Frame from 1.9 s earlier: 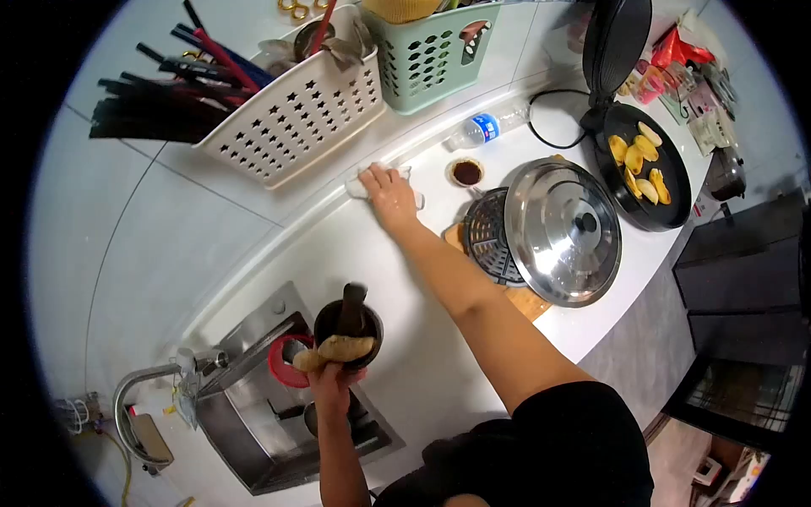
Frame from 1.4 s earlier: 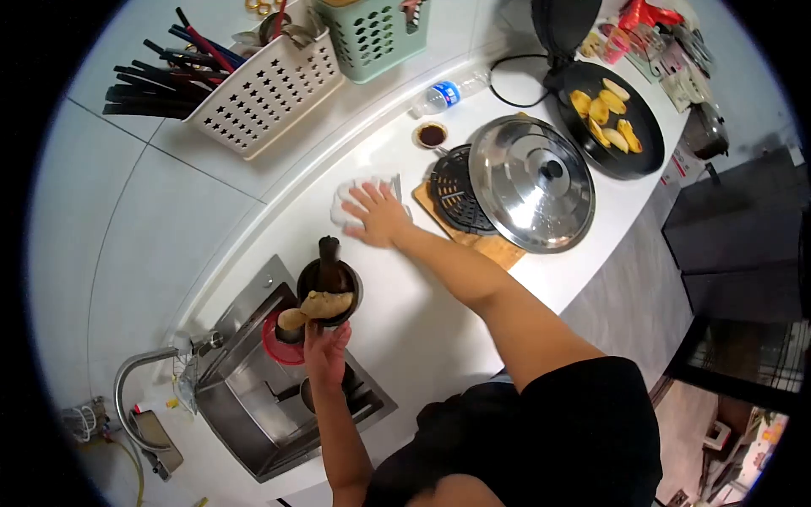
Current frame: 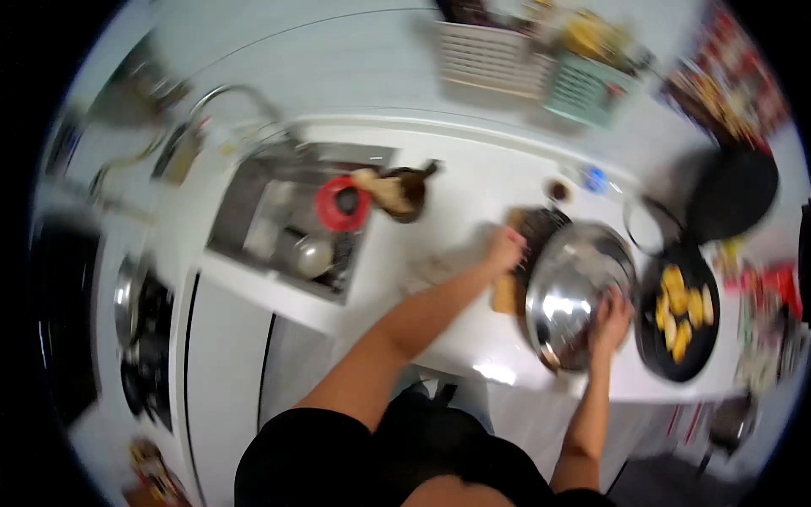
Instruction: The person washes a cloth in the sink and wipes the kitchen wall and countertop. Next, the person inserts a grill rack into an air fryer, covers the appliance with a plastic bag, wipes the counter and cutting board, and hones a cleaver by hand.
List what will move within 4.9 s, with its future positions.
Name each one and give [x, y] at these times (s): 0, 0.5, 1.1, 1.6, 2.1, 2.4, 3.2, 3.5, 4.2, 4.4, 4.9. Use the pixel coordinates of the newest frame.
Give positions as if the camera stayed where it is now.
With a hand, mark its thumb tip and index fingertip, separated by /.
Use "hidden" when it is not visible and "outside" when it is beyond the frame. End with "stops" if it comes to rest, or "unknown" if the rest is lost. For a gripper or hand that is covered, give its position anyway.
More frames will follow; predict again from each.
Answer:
large steel lid: [578, 297] [368, 282] [137, 244] [166, 154] [177, 153] [172, 153] [163, 158] [163, 158] [163, 158] [163, 158] hidden
round black grill rack: [537, 238] [275, 314] [226, 416] [261, 451] [242, 443] [236, 438] [198, 386] [189, 373] outside outside outside
left hand: [519, 242]/[519, 242] [251, 329]/[255, 325] [230, 436]/[232, 435] [267, 460]/[268, 458] [243, 455]/[245, 452] [239, 449]/[240, 448] [196, 407]/[197, 405] [183, 389]/[183, 387] outside outside outside/[646, 503]
right hand: [605, 302]/[613, 287] [344, 286]/[350, 271] [126, 227]/[127, 227] [163, 142]/[164, 143] [173, 141]/[176, 142] [166, 140]/[166, 135] [190, 364]/[195, 362] [199, 378]/[204, 373] outside outside outside

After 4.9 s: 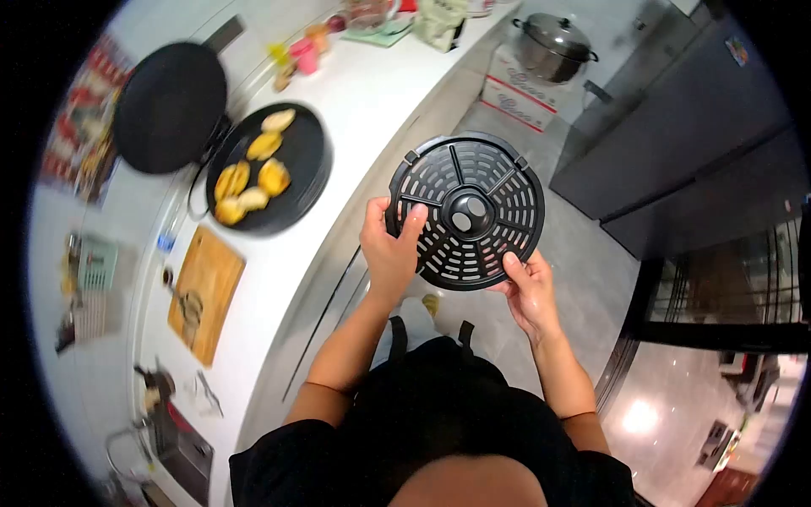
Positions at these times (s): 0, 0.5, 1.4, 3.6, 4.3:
round black grill rack: [465, 212] [539, 122] outside outside [555, 22]
clear plastic bag with green print: hidden outside outside outside [515, 25]
left hand: [417, 205]/[406, 209] [449, 100]/[449, 95] [480, 6]/[480, 3] outside [538, 22]/[543, 19]
right hand: [509, 254]/[500, 242] [563, 138]/[560, 141] outside outside [556, 2]/[562, 12]

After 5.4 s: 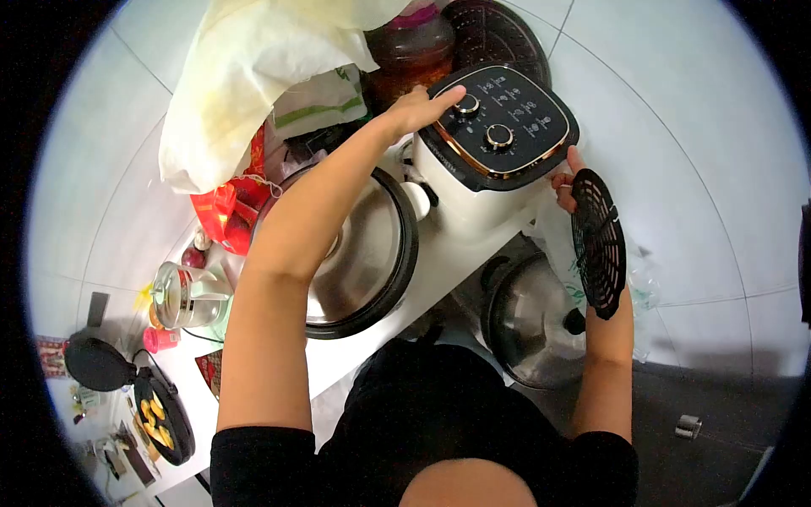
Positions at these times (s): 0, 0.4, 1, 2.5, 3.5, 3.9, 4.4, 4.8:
round black grill rack: [598, 243] [600, 211] [580, 204] [533, 272] [583, 306] [514, 329] [502, 325] [502, 323]
air fryer basket with handle: [446, 213] [450, 215] [455, 213] [455, 233] [477, 240] [484, 236] stops
black power cord with plug: hidden hidden hidden [437, 246] [437, 246] [439, 242] [453, 249] [452, 265]
small clear plastic sleeve: hidden hidden hidden [432, 237] [432, 237] [432, 237] [452, 239] [455, 247]
left hand: [464, 92]/[426, 95] [464, 137]/[421, 125] [430, 211]/[419, 148] [485, 256]/[473, 263] [471, 250]/[468, 249] [461, 245]/[455, 245] [435, 234]/[422, 237] [444, 238]/[432, 239]
right hand: [568, 147]/[556, 173] [566, 130]/[559, 153] [565, 119]/[555, 120] [502, 191]/[522, 148] [561, 216]/[560, 206] [496, 260]/[498, 244] [493, 255]/[496, 238] [482, 254]/[481, 237]

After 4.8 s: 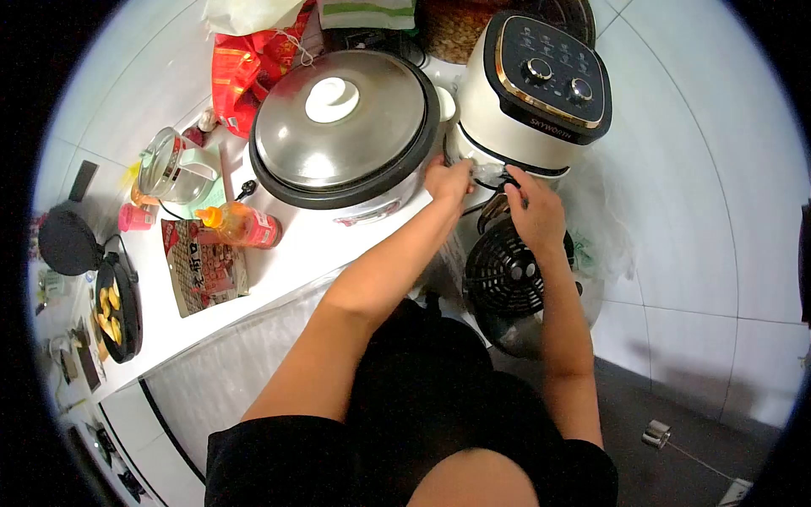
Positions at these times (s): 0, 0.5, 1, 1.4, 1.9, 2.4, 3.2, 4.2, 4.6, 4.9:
round black grill rack: [511, 266] [530, 256] [542, 244] [525, 253] [516, 254] [496, 292] [518, 297] [574, 310] [578, 337] [592, 339]
black power cord with plug: [474, 190] [473, 191] [475, 173] [475, 172] [459, 192] [475, 217] [495, 216] [493, 220] [505, 229] [551, 239]
small clear plastic sleeve: [483, 172] [478, 180] [478, 169] [476, 177] [488, 174] [527, 174] stops
left hand: [472, 162]/[457, 161] [463, 174]/[455, 171] [451, 163]/[451, 163] [458, 154]/[455, 157] [452, 155]/[459, 159] [487, 187]/[486, 183] [513, 229]/[513, 222] [490, 247]/[488, 246] [494, 257]/[495, 250] [537, 275]/[544, 263]
right hand: [510, 186]/[514, 169] [496, 189]/[500, 179] [501, 183]/[510, 176] [485, 203]/[498, 178] [492, 209]/[489, 196] [485, 231]/[488, 218] [519, 209]/[519, 216] [588, 214]/[570, 214] [603, 243]/[588, 238] [615, 245]/[599, 239]

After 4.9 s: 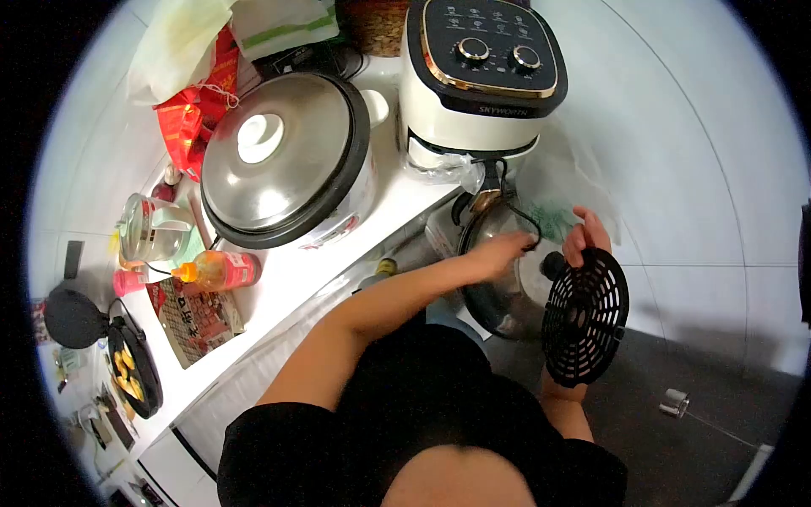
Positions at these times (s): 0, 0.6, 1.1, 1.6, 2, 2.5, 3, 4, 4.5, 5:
round black grill rack: [584, 317] [524, 298] [510, 299] [538, 271] [494, 198] [473, 205] [464, 193] stops
air fryer basket with handle: [475, 162] [472, 168] [474, 187] [477, 190] [487, 204] [477, 205] [474, 203] stops
black power cord with plug: [522, 218] [431, 214] [423, 245] [418, 249] [420, 251] [429, 258] [426, 256] [428, 255] [435, 261] [438, 266]
left hand: [515, 258]/[522, 244] [459, 232]/[459, 209] [480, 264]/[476, 253] [468, 261]/[470, 258] [475, 279]/[477, 272] [477, 283]/[478, 278] [474, 282]/[473, 275] stops
right hand: [591, 212]/[573, 208] [483, 207]/[478, 207] [554, 233]/[538, 242] [581, 239]/[573, 222] [542, 210]/[555, 194] [500, 221]/[501, 194] [477, 203]/[464, 189] [465, 202]/[463, 190] [470, 197]/[465, 192] [464, 199]/[457, 191]

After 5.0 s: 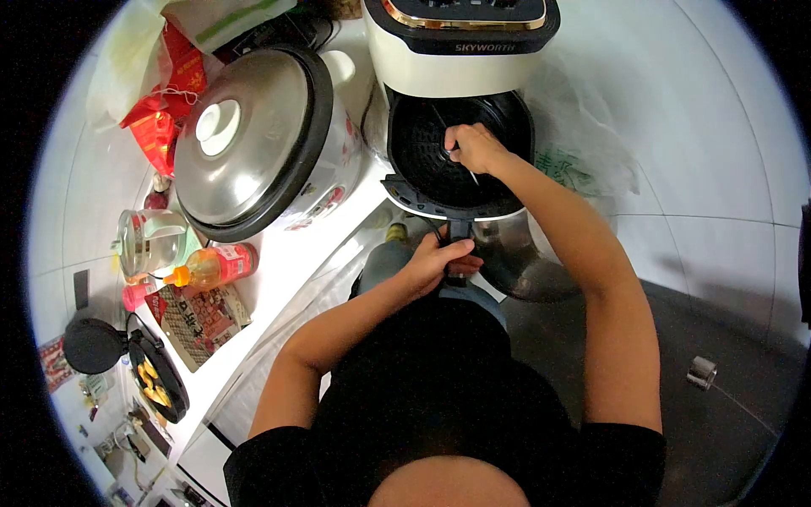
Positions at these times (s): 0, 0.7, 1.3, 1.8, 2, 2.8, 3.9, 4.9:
air fryer basket with handle: [460, 155] [459, 154] [465, 147] [461, 147] [462, 142] [457, 99] stops
black power cord with plug: [433, 229] [441, 235] [443, 222] [443, 221] [436, 206] [417, 132] [508, 139] [453, 206]
left hand: [470, 240]/[471, 236] [475, 250]/[474, 235] [483, 244]/[480, 232] [484, 241]/[481, 233] [490, 235]/[488, 225] [480, 136]/[442, 123] [488, 174]/[490, 158] [420, 165]/[420, 168]
right hand: [457, 153]/[448, 145] [466, 142]/[466, 119] [530, 195]/[531, 184] [478, 162]/[443, 134] [468, 153]/[446, 124] [566, 120]/[565, 103] [536, 123]/[527, 110] [501, 198]/[498, 188]

